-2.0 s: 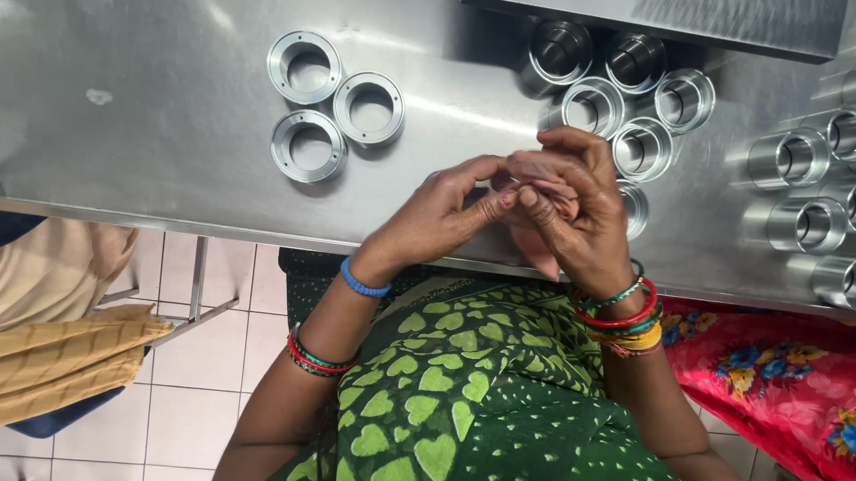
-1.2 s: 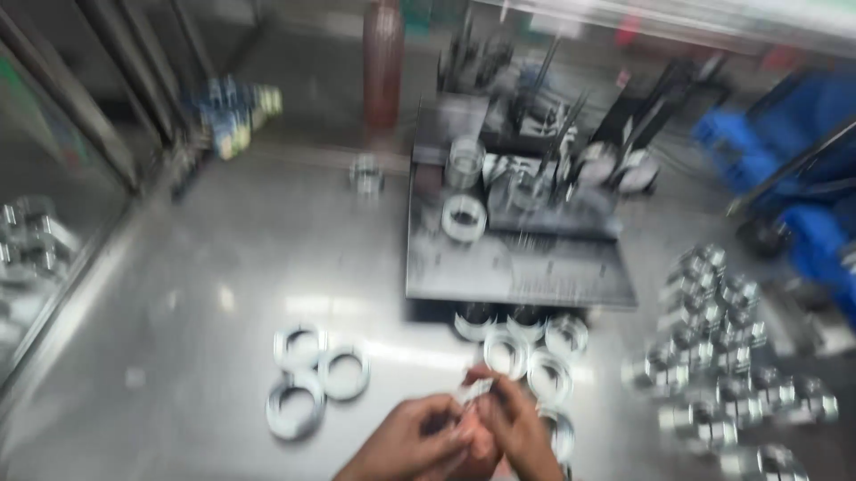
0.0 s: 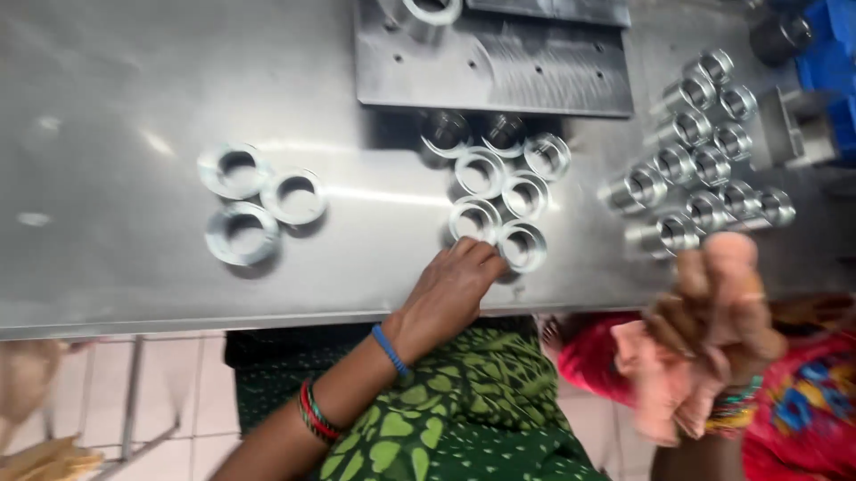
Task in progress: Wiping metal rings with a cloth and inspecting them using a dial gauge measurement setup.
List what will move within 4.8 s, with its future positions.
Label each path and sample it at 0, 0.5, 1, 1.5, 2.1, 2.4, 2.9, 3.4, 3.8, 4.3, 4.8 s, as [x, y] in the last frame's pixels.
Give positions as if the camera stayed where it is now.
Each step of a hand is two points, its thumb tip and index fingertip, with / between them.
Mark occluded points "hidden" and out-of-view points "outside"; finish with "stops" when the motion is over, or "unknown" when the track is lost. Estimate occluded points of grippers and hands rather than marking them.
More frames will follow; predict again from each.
pink cloth: [689, 341] [578, 277] [478, 290] [483, 285] [496, 248] [541, 236] [534, 216] [487, 275] [499, 270] [508, 235] [570, 227]
metal ring: [520, 246] [488, 233] [479, 223] [481, 216] [443, 212] [397, 216] [373, 210] stops
metal ring: [473, 222] [473, 222] [473, 222] [473, 222] [473, 222] [473, 222] [477, 170] [506, 218] [509, 211] [473, 194] [421, 160]
left hand: [483, 283]/[502, 266] [465, 263]/[480, 258] [472, 279]/[469, 252] [479, 272]/[473, 245] [419, 214]/[418, 179] [376, 210]/[398, 185] [476, 217]/[470, 199] [493, 267]/[490, 250] [499, 269]/[492, 237] [447, 207]/[460, 149] [481, 172]/[519, 141]
right hand: [697, 318]/[683, 319] [563, 255]/[570, 222] [464, 239]/[452, 204] [474, 235]/[459, 205] [477, 252]/[491, 205] [522, 230]/[528, 195] [522, 222]/[532, 188] [490, 247]/[474, 208] [498, 233]/[490, 200] [488, 243]/[501, 196] [555, 221]/[569, 187]

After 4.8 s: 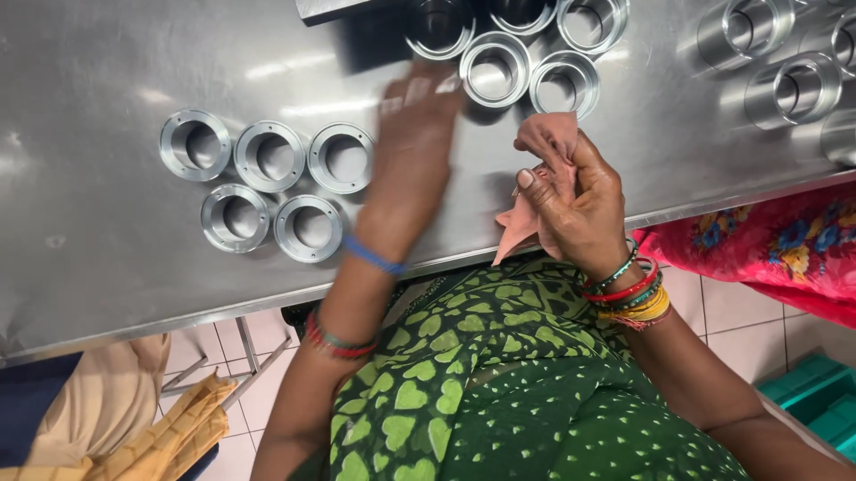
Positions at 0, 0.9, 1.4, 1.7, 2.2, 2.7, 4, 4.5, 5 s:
pink cloth: [542, 180] [464, 184] [511, 178] [492, 201] [562, 174] [476, 155] [535, 173] [560, 176] [500, 159]
metal ring: [495, 69] [465, 209] [445, 180] [431, 175] [421, 187] [411, 199] stops
metal ring: [439, 28] [439, 28] [439, 28] [439, 28] [439, 28] [462, 176] [468, 111] [391, 88] [391, 88]
left hand: [429, 138]/[463, 89] [479, 231]/[479, 207] [437, 214]/[439, 169] [441, 185]/[413, 100] [415, 184]/[430, 183] [483, 184]/[477, 162] [427, 116]/[437, 60] [451, 56]/[468, 13] [515, 191]/[504, 174]
right hand: [522, 177]/[531, 133] [482, 195]/[450, 155] [489, 209]/[490, 146] [464, 216]/[468, 156] [546, 171]/[553, 129] [499, 174]/[501, 154] [510, 165]/[522, 111] [542, 168]/[544, 129] [514, 169]/[516, 138]

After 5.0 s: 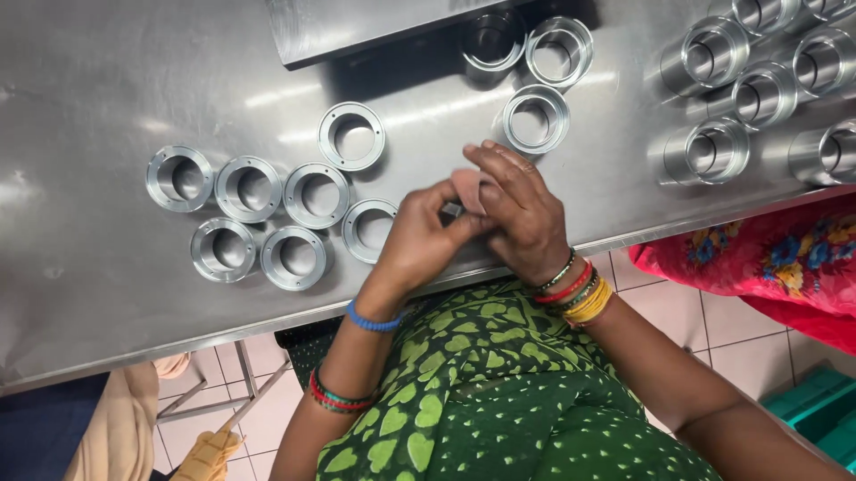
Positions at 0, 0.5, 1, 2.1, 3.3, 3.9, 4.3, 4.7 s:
pink cloth: [468, 190] [494, 190] [504, 214] [542, 193] [518, 218] [583, 207] [553, 145] [512, 239]
metal ring: [455, 211] [482, 214] [444, 184] [391, 169] stops
metal ring: [535, 119] [535, 119] [535, 119] [488, 185] [460, 182] [451, 206] stops
metal ring: [494, 43] [494, 43] [494, 43] [494, 43] [494, 43] [494, 43] [507, 129] [497, 198]
left hand: [487, 218]/[477, 201] [488, 254]/[475, 230] [429, 206]/[416, 129] [498, 223]/[486, 193] [459, 206]/[439, 121] [472, 148]/[488, 146] [510, 171]/[498, 151] [494, 236]/[495, 209]
right hand: [484, 197]/[480, 170] [483, 213]/[461, 169] [476, 217]/[485, 157] [544, 204]/[536, 170] [487, 221]/[507, 166] [572, 185]/[580, 150] [554, 174]/[552, 119] [504, 203]/[481, 153]

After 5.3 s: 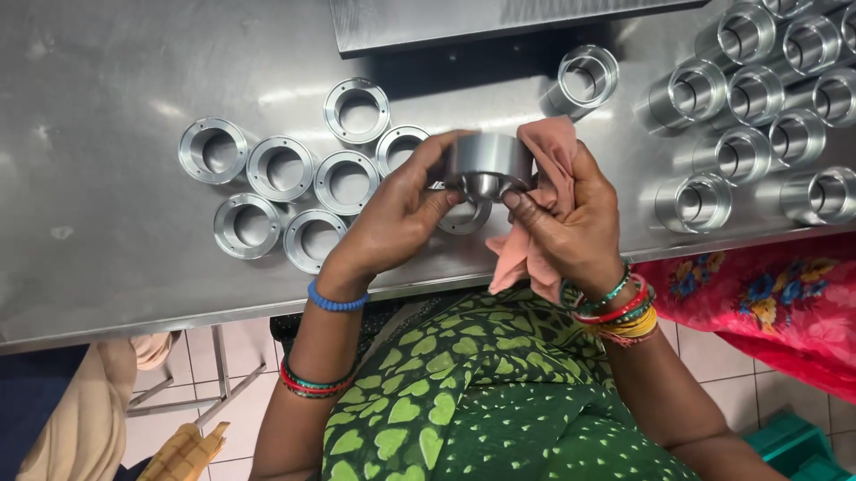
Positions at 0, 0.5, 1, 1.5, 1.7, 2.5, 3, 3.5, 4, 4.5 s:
pink cloth: [538, 207] [583, 213] [608, 198] [533, 253] [535, 168] [539, 202] [554, 197] [616, 134] [612, 130] [491, 88]
metal ring: [488, 164] [466, 130] [445, 121] stops
metal ring: [587, 76] [587, 76] [546, 128] [531, 191] [517, 201] [502, 164] [531, 163] [501, 164] stops
left hand: [464, 201]/[473, 149] [460, 111]/[489, 82] [536, 168]/[541, 149] [524, 236]/[524, 205] [528, 240]/[522, 219] [502, 180]/[492, 128] [499, 291]/[515, 277] [384, 258]/[401, 228] [212, 238]/[216, 219] [130, 239]/[126, 210]
right hand: [507, 196]/[527, 136] [571, 186]/[586, 157] [599, 178]/[619, 143] [528, 204]/[511, 160] [534, 199]/[521, 149] [504, 202]/[537, 175] [543, 154]/[555, 139] [595, 118]/[619, 81] [599, 119]/[623, 78] [495, 114]/[487, 80]

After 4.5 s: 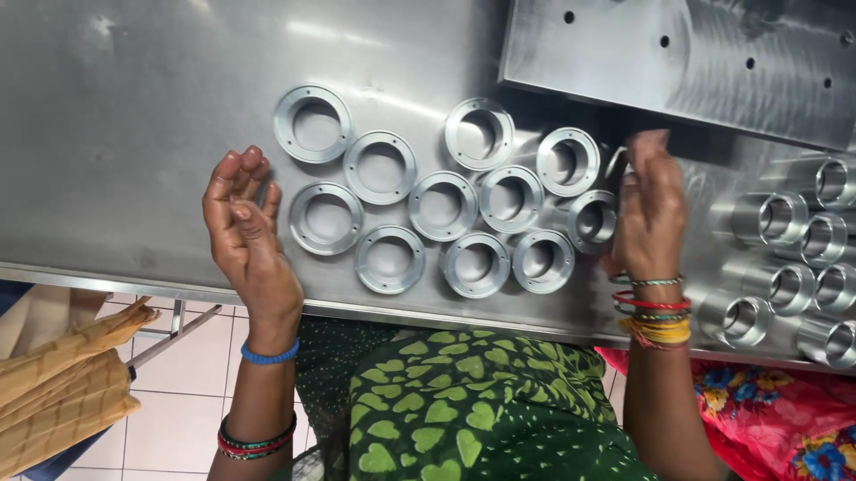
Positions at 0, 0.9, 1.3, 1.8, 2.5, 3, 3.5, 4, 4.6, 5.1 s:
pink cloth: [645, 154] [516, 243] [470, 223] [374, 205] [45, 44] [32, 8] [525, 281] [577, 279] [717, 149] [717, 149]
metal ring: [313, 123] [313, 123] [313, 123] [313, 123] outside outside hidden hidden hidden hidden
metal ring: [380, 167] [380, 167] [380, 167] [342, 142] [40, 37] outside hidden hidden hidden hidden
metal ring: [325, 218] [325, 218] [325, 218] [270, 209] outside outside hidden hidden hidden hidden
metal ring: [389, 259] [377, 266] [373, 268] [312, 275] [29, 202] [27, 217] hidden hidden hidden hidden
metal ring: [443, 206] [443, 206] [397, 208] [343, 210] [44, 116] hidden hidden hidden hidden hidden
metal ring: [476, 265] [476, 265] [472, 267] [346, 236] [154, 189] [150, 196] hidden hidden hidden hidden
metal ring: [479, 134] [479, 134] [479, 134] [421, 117] outside outside hidden hidden hidden hidden
metal ring: [511, 198] [511, 198] [477, 194] [413, 187] [124, 70] [66, 62] hidden hidden hidden hidden
metal ring: [543, 261] [543, 261] [525, 265] [451, 259] [202, 133] [156, 125] hidden hidden hidden hidden
metal ring: [568, 162] [568, 162] [523, 123] [475, 98] outside outside hidden hidden hidden hidden
metal ring: [779, 215] [779, 215] [779, 215] [779, 215] [779, 215] [779, 215] [779, 215] [748, 218] [794, 190] outside
left hand: [247, 202]/[235, 159] [458, 253]/[439, 170] [486, 272]/[464, 194] [432, 251]/[401, 188] [164, 121]/[106, 55] [125, 112]/[83, 68] [118, 91]/[86, 62] [475, 224]/[489, 204] [541, 202]/[527, 188] outside
right hand: [635, 179]/[645, 146] [557, 229]/[549, 184] [529, 175]/[502, 145] [461, 162]/[433, 127] [152, 7]/outside outside [473, 179]/[468, 140] [729, 213]/[759, 204] [808, 231]/[800, 219] outside

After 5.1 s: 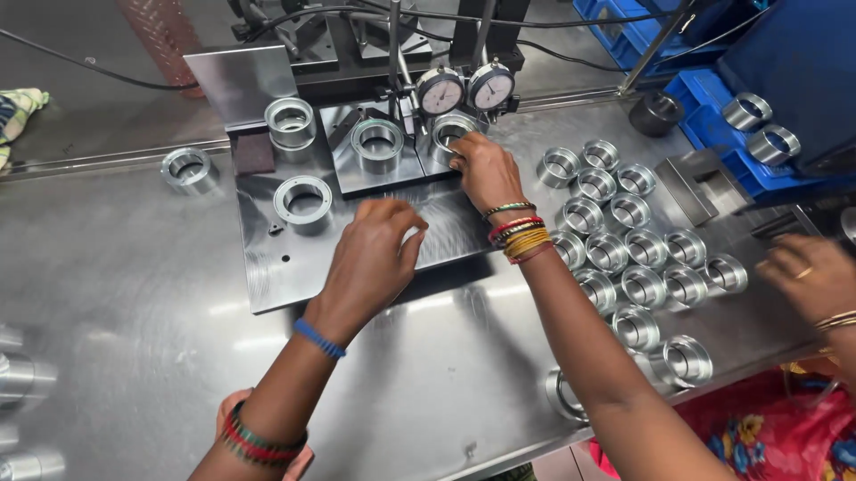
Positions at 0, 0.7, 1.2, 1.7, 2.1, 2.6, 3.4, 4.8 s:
metal ring: [455, 134] [489, 276] [391, 430] outside stops
metal ring: [570, 391] [573, 394] [470, 190] [450, 144] [461, 237] [385, 400] [357, 435] [357, 435]
metal ring: [597, 364] [597, 364] [597, 364] [597, 364] [592, 367] [515, 253] [468, 154] [400, 478]
metal ring: [567, 250] [567, 250] [567, 250] [567, 250] [567, 250] hidden hidden [448, 151]
left hand: [418, 236]/[421, 228] [478, 299]/[473, 284] [401, 461]/[380, 439] [432, 212]/[439, 153] [447, 269]/[455, 253] [406, 436]/[380, 422] [470, 195]/[481, 158] [457, 209]/[461, 157]
right hand: [455, 160]/[450, 147] [549, 417]/[561, 401] [476, 219]/[473, 208] [459, 174]/[447, 148] [566, 399]/[584, 375] [514, 281]/[515, 267] [550, 247]/[554, 226] [501, 226]/[506, 199]

